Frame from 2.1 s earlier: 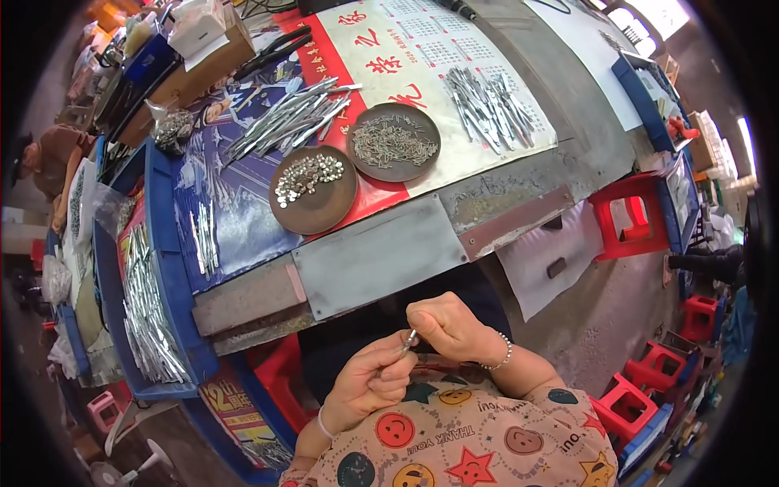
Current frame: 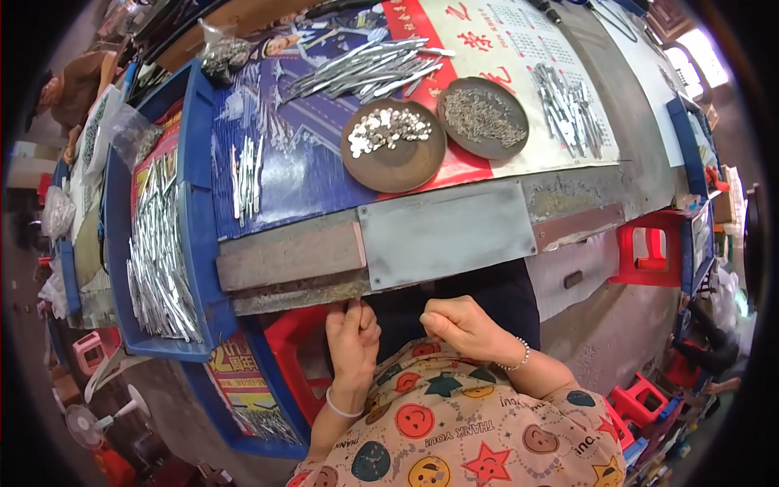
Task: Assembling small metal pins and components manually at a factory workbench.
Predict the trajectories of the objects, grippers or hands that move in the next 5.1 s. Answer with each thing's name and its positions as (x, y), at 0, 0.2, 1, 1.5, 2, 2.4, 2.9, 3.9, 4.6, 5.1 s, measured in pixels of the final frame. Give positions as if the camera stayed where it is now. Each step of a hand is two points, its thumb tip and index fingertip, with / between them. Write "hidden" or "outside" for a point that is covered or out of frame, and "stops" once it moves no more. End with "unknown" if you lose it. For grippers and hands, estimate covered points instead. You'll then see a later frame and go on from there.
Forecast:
slim silver metal handle: hidden hidden (403, 337) (440, 322) (457, 320) (471, 335) (454, 315) hidden hidden hidden
left hand: (357, 301)/(360, 297) (357, 298)/(359, 291) (401, 356)/(396, 340) (435, 346)/(429, 331) (450, 334)/(450, 323) (454, 343)/(471, 338) (437, 326)/(454, 320) (236, 157)/(228, 148) (271, 70)/(268, 69) unknown
right hand: (423, 318)/(437, 331) (412, 329)/(429, 339) (423, 340)/(424, 339) (433, 332)/(444, 329) (478, 294)/(461, 317) (489, 301)/(480, 326) (485, 287)/(476, 303) (477, 241)/(486, 235) (427, 246)/(444, 247) (438, 226)/(451, 229)

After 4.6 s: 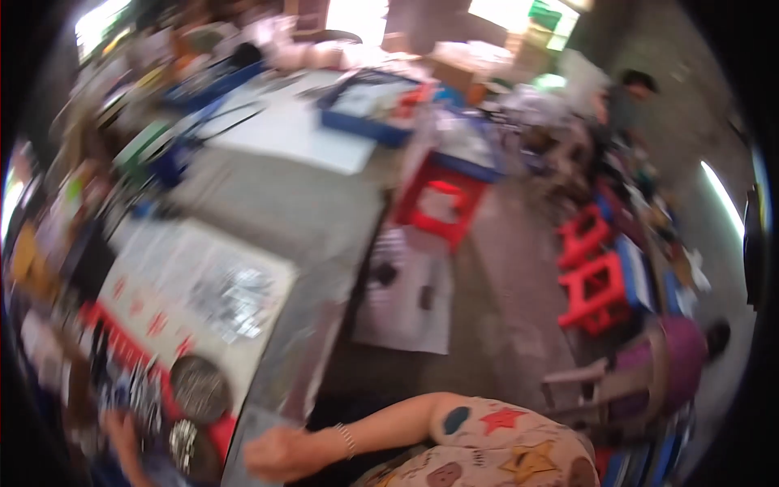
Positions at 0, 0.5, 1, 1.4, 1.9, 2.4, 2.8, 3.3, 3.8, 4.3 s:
right hand: (257, 480)/(263, 472) (247, 469)/(256, 460) (246, 468)/(259, 460) (243, 470)/(257, 460) (246, 468)/(258, 459) outside unknown

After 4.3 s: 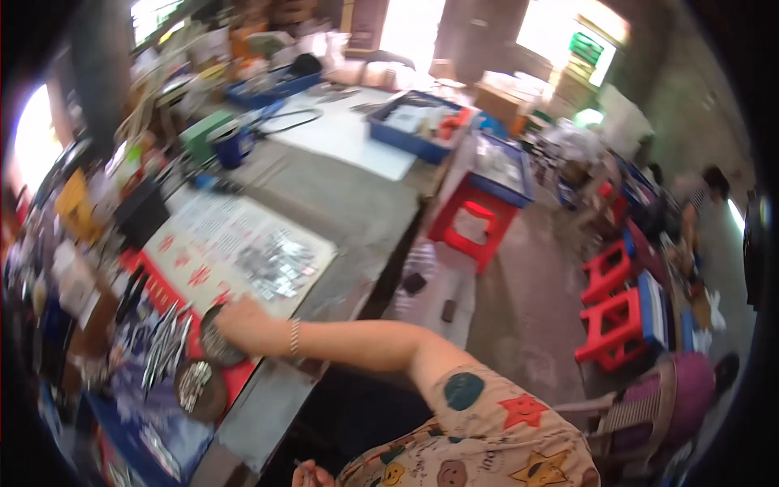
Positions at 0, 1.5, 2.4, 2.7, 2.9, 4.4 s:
left hand: (302, 477)/(307, 465) (318, 402)/(327, 405) (306, 411)/(313, 419) (300, 415)/(306, 424) (289, 451)/(298, 464) (299, 481)/(314, 480)
right hand: (239, 345)/(230, 336) (193, 333)/(204, 326) (310, 439)/(316, 436) (303, 436)/(312, 434) (306, 434)/(311, 431) (311, 470)/(310, 470)

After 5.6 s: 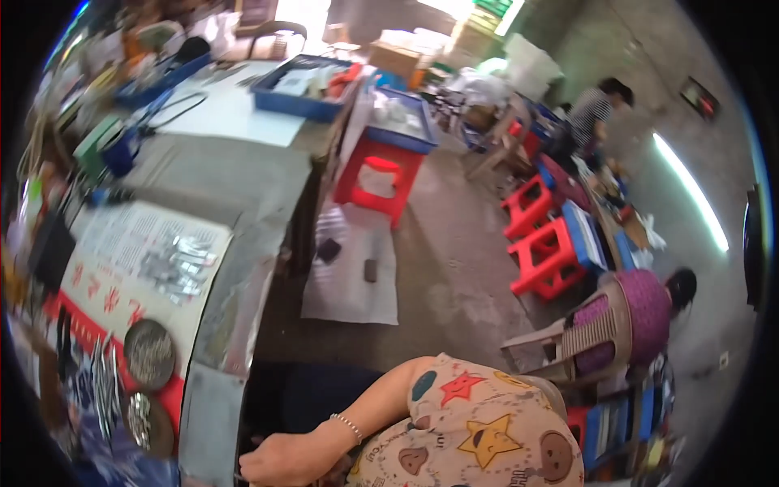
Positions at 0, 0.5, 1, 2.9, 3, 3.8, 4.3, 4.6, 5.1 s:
slim silver metal handle: hidden hidden hidden (280, 471) (286, 469) (285, 479) (281, 483) (278, 482) (261, 479)
left hand: (258, 485)/(278, 485) (257, 472)/(270, 467) (272, 477)/(271, 465) (291, 478)/(285, 472) (295, 478)/(289, 471) outside/(285, 479) outside/(283, 482) outside/(280, 482) outside/(263, 481)
right hand: (260, 483)/(267, 478) (265, 484)/(267, 476) (269, 486)/(268, 481) (250, 446)/(247, 436) (245, 431)/(238, 422) (171, 410)/(161, 409) (168, 421)/(161, 420) (183, 431)/(175, 429) (264, 465)/(255, 461)

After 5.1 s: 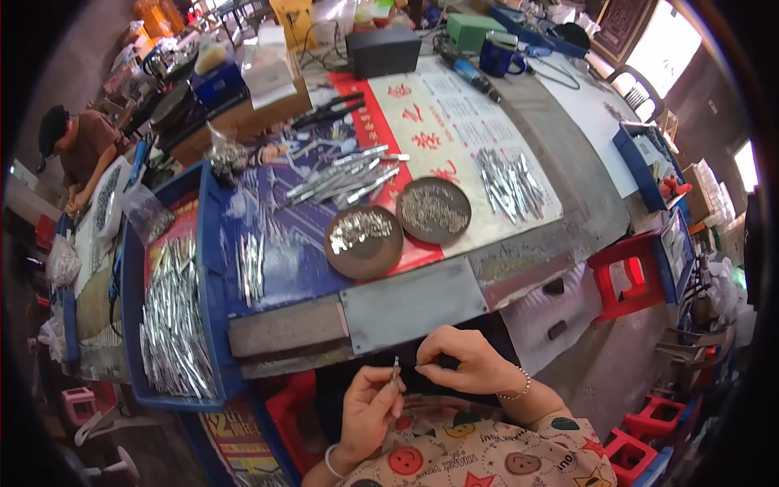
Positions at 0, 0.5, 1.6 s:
slim silver metal handle: (396, 373) (418, 374) (428, 368)
left hand: (393, 385)/(394, 375) (413, 388)/(419, 373) (422, 388)/(426, 371)
right hand: (426, 371)/(426, 363) (429, 389)/(430, 385) (428, 379)/(429, 376)

